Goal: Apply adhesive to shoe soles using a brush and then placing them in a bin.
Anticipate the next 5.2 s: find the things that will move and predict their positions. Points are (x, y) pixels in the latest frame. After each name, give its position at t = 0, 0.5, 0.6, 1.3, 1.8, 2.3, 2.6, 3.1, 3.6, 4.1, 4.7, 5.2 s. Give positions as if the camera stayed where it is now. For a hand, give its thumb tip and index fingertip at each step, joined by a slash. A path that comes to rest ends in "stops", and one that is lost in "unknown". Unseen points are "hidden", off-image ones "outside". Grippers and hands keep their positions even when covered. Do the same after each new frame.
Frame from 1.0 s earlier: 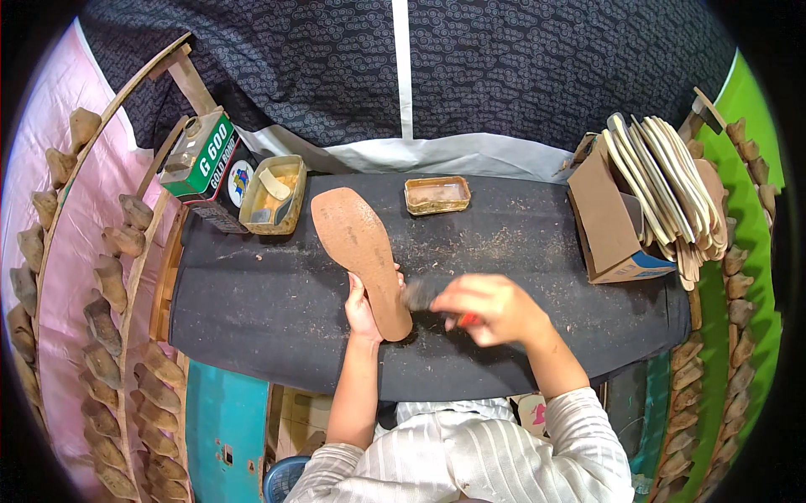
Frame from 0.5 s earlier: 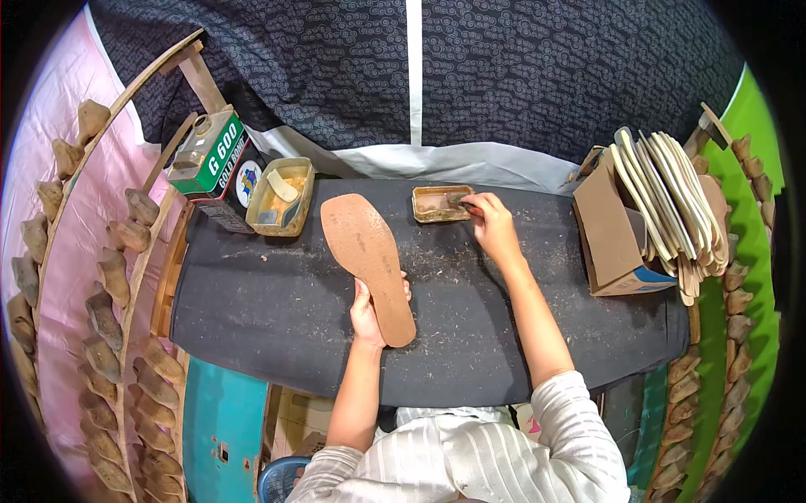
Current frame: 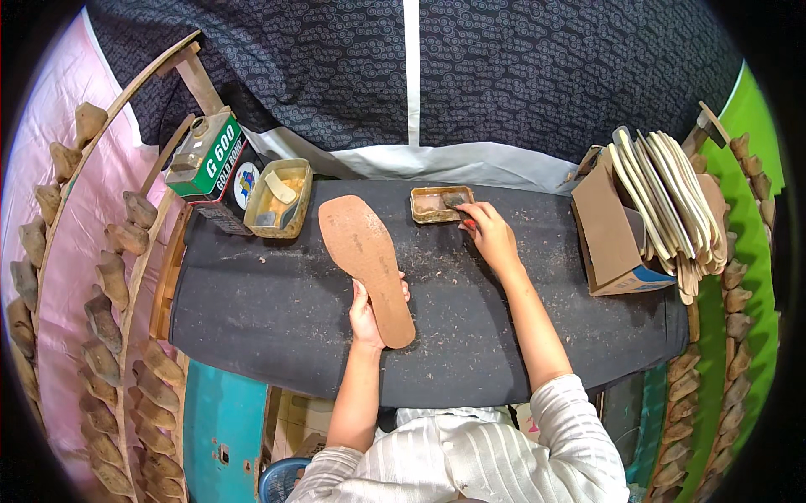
tan shoe sole: (371, 269) (386, 265) (396, 265) (392, 309) (373, 437) outside outside outside outside (310, 500) (335, 476) (338, 466)
left hand: (353, 278)/(382, 261) (372, 274)/(388, 257) (379, 277)/(390, 258) (382, 329)/(350, 302) (373, 453)/(338, 442) outside outside outside outside outside (325, 479)/(309, 475) (349, 477)/(337, 471)
right hand: (464, 225)/(462, 207) (450, 270)/(460, 244) (437, 274)/(444, 245) (410, 311)/(403, 286) (386, 434)/(371, 417) outside/(318, 498) outside outside (331, 500)/(328, 492) (335, 484)/(329, 475) (345, 488)/(334, 460) (346, 473)/(336, 449)

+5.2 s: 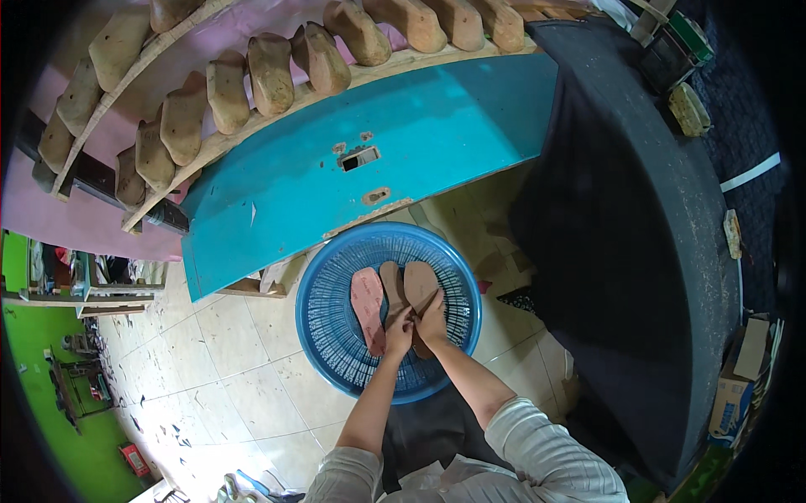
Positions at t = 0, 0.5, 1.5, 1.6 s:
left hand: (411, 322)/(409, 305) (406, 343)/(410, 317) (396, 338)/(390, 331) (396, 340)/(390, 335)
right hand: (416, 316)/(444, 285) (417, 316)/(436, 284) (418, 329)/(422, 322) (420, 332)/(424, 326)

